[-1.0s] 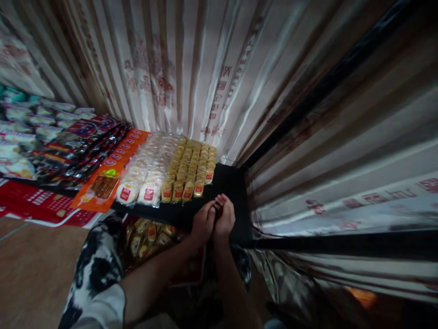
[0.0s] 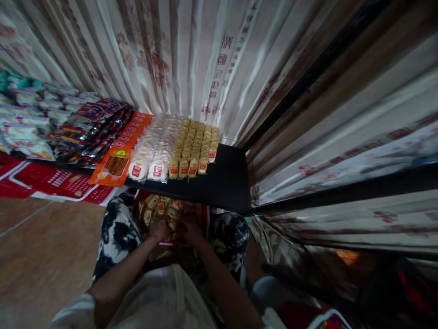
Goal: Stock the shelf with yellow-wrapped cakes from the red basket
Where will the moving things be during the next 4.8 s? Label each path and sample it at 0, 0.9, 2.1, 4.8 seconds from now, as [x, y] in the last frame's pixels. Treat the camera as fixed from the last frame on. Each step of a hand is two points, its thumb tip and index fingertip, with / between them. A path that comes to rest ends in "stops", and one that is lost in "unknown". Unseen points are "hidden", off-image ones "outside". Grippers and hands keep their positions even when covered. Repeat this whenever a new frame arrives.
yellow-wrapped cake: hidden [196, 206] [215, 157] [213, 159]
left hand: [168, 228]/[169, 225] [193, 208]/[191, 208] [217, 174]/[215, 166] unknown
right hand: [182, 230]/[176, 223] [194, 214]/[192, 209] [214, 166]/[215, 157] [190, 218]/[192, 214]

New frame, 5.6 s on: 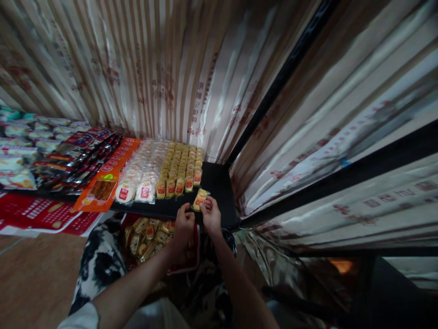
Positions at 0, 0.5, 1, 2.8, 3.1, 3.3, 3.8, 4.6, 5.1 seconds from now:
yellow-wrapped cake: [201, 199] [199, 185] stops
yellow-wrapped cake: hidden hidden hidden hidden hidden [173, 238] [183, 222] [189, 188] [189, 186]
left hand: [193, 213]/[191, 205] [194, 201]/[195, 192] [194, 201]/[195, 191] [171, 242]/[173, 243] [166, 241]/[168, 241] [163, 238]/[165, 240] [173, 230]/[172, 230] [185, 207]/[190, 197] [185, 205]/[191, 194]
right hand: [202, 203]/[205, 198] [200, 188]/[201, 182] [199, 187]/[199, 181] unknown

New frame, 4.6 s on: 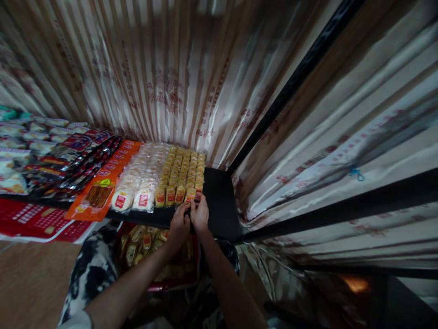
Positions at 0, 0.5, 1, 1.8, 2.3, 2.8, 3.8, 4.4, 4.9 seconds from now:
yellow-wrapped cake: hidden hidden hidden hidden [173, 244] [180, 231] [203, 205] [199, 197] [199, 198]
left hand: [185, 217]/[191, 206] [186, 215]/[192, 203] [180, 225]/[187, 222] [163, 263]/[167, 263] [171, 238]/[173, 237] [179, 231]/[174, 224] [198, 228]/[195, 226] [197, 217]/[197, 204] [196, 218]/[198, 209]
right hand: [193, 200]/[195, 194] [193, 203]/[191, 201] [194, 209]/[191, 207] unknown

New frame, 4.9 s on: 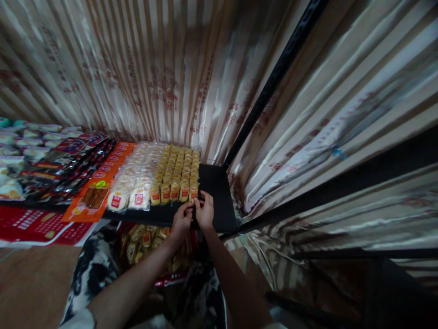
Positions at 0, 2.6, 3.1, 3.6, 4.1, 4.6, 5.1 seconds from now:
yellow-wrapped cake: hidden [171, 238] [172, 236] [174, 233] [178, 227] [177, 201] [175, 196]
left hand: [191, 213]/[193, 204] [168, 239]/[164, 239] [164, 243]/[159, 232] [163, 235]/[166, 239] [168, 230]/[171, 235] [169, 223]/[169, 218] [172, 213]/[175, 205]
right hand: [197, 197]/[199, 192] [181, 244]/[178, 240] [184, 239]/[184, 229] [181, 235]/[182, 226] [178, 232]/[180, 226] [178, 205]/[179, 200] [177, 200]/[178, 193]

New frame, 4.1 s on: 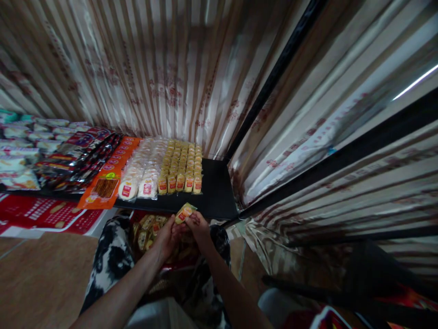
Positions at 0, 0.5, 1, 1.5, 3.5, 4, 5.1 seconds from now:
yellow-wrapped cake: [185, 214] [183, 191] [180, 187] stops
yellow-wrapped cake: hidden hidden hidden hidden hidden [164, 209] [171, 190]
left hand: [176, 217]/[179, 221] [177, 210]/[177, 206] [178, 202]/[181, 195] [175, 200]/[179, 193] [171, 240]/[172, 237] [163, 211]/[160, 206] [168, 190]/[165, 188]
right hand: [185, 218]/[187, 213] [185, 194]/[185, 191] [183, 190]/[184, 184] [185, 196]/[182, 191] [177, 241]/[173, 236] [171, 214]/[168, 207] [184, 201]/[181, 190]

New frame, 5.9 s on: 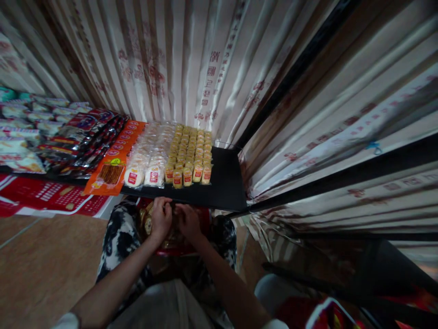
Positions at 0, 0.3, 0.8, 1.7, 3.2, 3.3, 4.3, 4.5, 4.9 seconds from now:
yellow-wrapped cake: hidden hidden hidden [181, 216] [198, 180] stops
left hand: [166, 203]/[171, 202] [161, 230]/[164, 225] [160, 234]/[161, 228] [179, 222]/[177, 216] [191, 197]/[198, 187] [191, 196]/[197, 187] [178, 190]/[175, 176] [174, 191]/[174, 179] [171, 226]/[176, 222]
right hand: [180, 211]/[174, 206] [170, 229]/[165, 222] unknown

